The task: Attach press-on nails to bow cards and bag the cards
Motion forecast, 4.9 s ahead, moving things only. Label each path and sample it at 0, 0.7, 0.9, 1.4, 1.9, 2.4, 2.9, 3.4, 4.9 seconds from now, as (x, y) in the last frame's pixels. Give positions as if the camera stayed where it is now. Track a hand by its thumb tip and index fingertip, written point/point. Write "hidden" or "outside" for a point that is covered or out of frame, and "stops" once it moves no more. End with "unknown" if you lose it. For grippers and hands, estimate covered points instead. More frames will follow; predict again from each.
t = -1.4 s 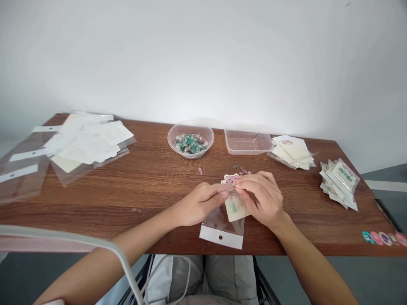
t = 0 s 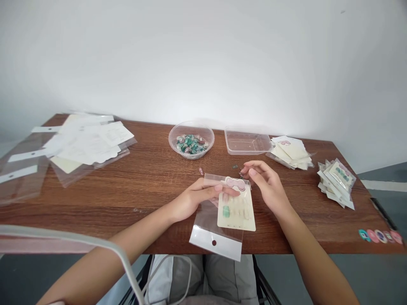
cream pink-bow card with press-on nails: (236, 206) (256, 180) (261, 195) (230, 210) (228, 208) (232, 205) (230, 202) (229, 202) (232, 199)
clear plastic bag with white header: (220, 218) (214, 189) (211, 186) (217, 187) (217, 186) (220, 186) (216, 181) (216, 181) (221, 181)
left hand: (225, 187)/(239, 196) (215, 170)/(226, 175) (213, 169)/(224, 178) (213, 162)/(223, 182) (204, 156)/(210, 161) (204, 161)/(209, 165) (212, 163)/(207, 161) (206, 153)/(208, 163) (215, 168)/(213, 166)
right hand: (248, 169)/(245, 167) (261, 167)/(255, 167) (264, 174)/(252, 177) (233, 198)/(234, 204) (231, 198)/(236, 206) (235, 193)/(238, 202) (234, 191)/(242, 202) (233, 193)/(240, 203) (236, 194)/(237, 197)

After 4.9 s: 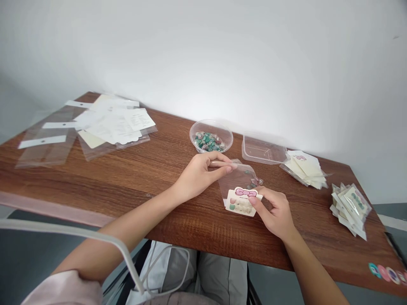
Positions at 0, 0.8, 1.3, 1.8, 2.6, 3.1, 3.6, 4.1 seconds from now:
cream pink-bow card with press-on nails: (243, 202) (244, 202) (243, 204) (243, 204) (242, 205) (278, 183) (280, 174) (270, 181)
clear plastic bag with white header: (237, 182) (237, 181) (236, 181) (237, 181) (236, 181) (237, 189) (238, 198) (238, 211)
left hand: (236, 169)/(232, 166) (237, 172)/(230, 170) (234, 172)/(232, 171) (228, 168)/(228, 173) (227, 171)/(226, 177) (227, 171)/(226, 178) (235, 183)/(233, 192) (237, 201)/(234, 209)
right hand: (249, 198)/(248, 201) (250, 198)/(248, 203) (250, 200)/(248, 204) (249, 199)/(248, 203) (248, 200)/(248, 205) (288, 184)/(283, 183) (286, 178)/(283, 176) (279, 186)/(276, 186)

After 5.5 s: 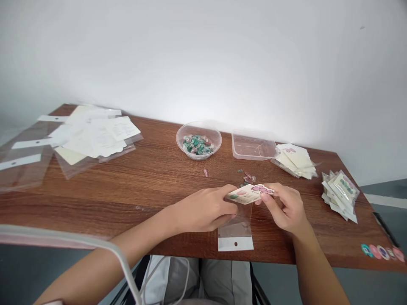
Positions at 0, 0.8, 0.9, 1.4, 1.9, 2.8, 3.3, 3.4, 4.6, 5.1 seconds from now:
cream pink-bow card with press-on nails: (248, 194) (250, 200) (250, 200) (250, 205) (246, 208) (237, 231) (235, 227) (232, 228) (244, 178) (243, 181)
clear plastic bag with white header: (235, 222) (239, 229) (239, 231) (240, 239) (240, 236) (234, 241) (232, 233) (229, 235) (239, 180) (239, 183)
left hand: (228, 215)/(228, 220) (232, 216)/(227, 220) (232, 216)/(227, 220) (233, 223)/(228, 227) (235, 222)/(231, 228) (239, 224)/(240, 232) (238, 216)/(242, 221) (238, 216)/(241, 222) (237, 182)/(235, 195) (234, 186)/(232, 201)
right hand: (261, 196)/(254, 192) (265, 200)/(261, 205) (264, 200)/(259, 204) (261, 201)/(262, 208) (254, 203)/(261, 211) (242, 214)/(244, 227) (243, 206)/(245, 214) (242, 209)/(244, 219) (261, 177)/(256, 183) (261, 180)/(254, 184)

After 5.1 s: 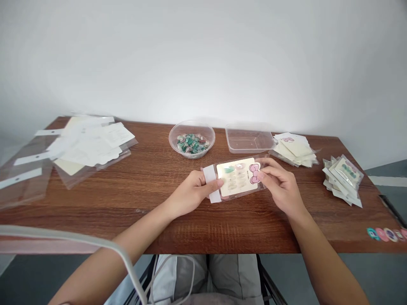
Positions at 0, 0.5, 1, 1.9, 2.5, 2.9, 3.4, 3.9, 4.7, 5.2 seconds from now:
cream pink-bow card with press-on nails: (238, 176) (238, 177) (237, 178) (234, 173) (233, 169) (234, 188) (227, 197) (230, 196) stops
clear plastic bag with white header: (234, 179) (234, 179) (234, 179) (232, 176) (232, 171) (234, 191) (227, 198) (229, 199) (231, 201) (234, 200)
left hand: (228, 182)/(228, 197) (226, 181)/(226, 195) (226, 181)/(225, 194) (226, 178)/(226, 189) (228, 178)/(230, 178) (220, 169)/(223, 169) (230, 179)/(232, 187) (228, 176)/(229, 187) (230, 181)/(230, 182) (230, 180)/(228, 181)
right hand: (255, 173)/(249, 178) (256, 175)/(249, 179) (255, 175)/(249, 181) (269, 166)/(263, 156) (251, 171)/(243, 175) (247, 176)/(245, 184) (238, 185)/(239, 195) (243, 179)/(246, 196) (243, 181)/(243, 195) (244, 179)/(239, 178)

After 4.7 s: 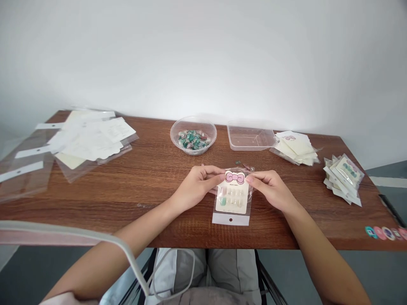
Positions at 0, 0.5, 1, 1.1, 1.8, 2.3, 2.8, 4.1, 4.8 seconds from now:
cream pink-bow card with press-on nails: (233, 194) (234, 192) (235, 193) (235, 193) (236, 198) (238, 206) (239, 211) (227, 206) (229, 200)
clear plastic bag with white header: (232, 197) (234, 196) (237, 199) (237, 199) (237, 204) (239, 213) (240, 218) (226, 212) (229, 207)
left hand: (231, 177)/(230, 178) (231, 176)/(229, 178) (230, 175)/(232, 170) (230, 175)/(231, 171) (231, 177)/(233, 175) (231, 182)/(232, 183) (230, 182)/(231, 193) (233, 192)/(224, 194) (228, 188)/(221, 186)
right hand: (244, 177)/(244, 191) (245, 175)/(239, 174) (246, 174)/(241, 166) (246, 174)/(241, 168) (249, 177)/(243, 177) (251, 181)/(245, 187) (256, 181)/(257, 200) (234, 190)/(253, 193) (242, 188)/(259, 190)

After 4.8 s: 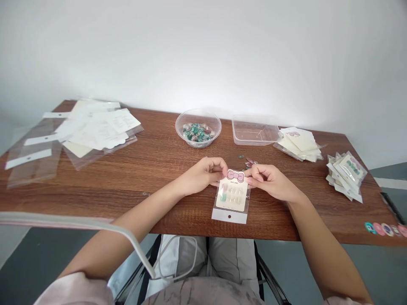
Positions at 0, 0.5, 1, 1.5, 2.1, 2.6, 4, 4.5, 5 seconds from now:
cream pink-bow card with press-on nails: (233, 191) (229, 193) (229, 195) (237, 190) (235, 194) (234, 197) (241, 198) (239, 200) (238, 181)
clear plastic bag with white header: (232, 197) (227, 198) (228, 201) (237, 196) (235, 198) (235, 203) (242, 205) (240, 206) (240, 187)
left hand: (232, 179)/(225, 178) (235, 175)/(228, 176) (236, 178)/(232, 177) (233, 174)/(231, 172) (238, 179)/(226, 174) (235, 181)/(234, 183) (237, 182)/(242, 179) (234, 182)/(240, 179) (229, 166)/(231, 162)
right hand: (246, 180)/(262, 183) (245, 179)/(249, 179) (234, 185)/(235, 180) (248, 175)/(239, 168) (237, 181)/(252, 179) (236, 183)/(246, 181) (250, 178)/(249, 177) (242, 181)/(242, 175) (250, 178)/(246, 157)

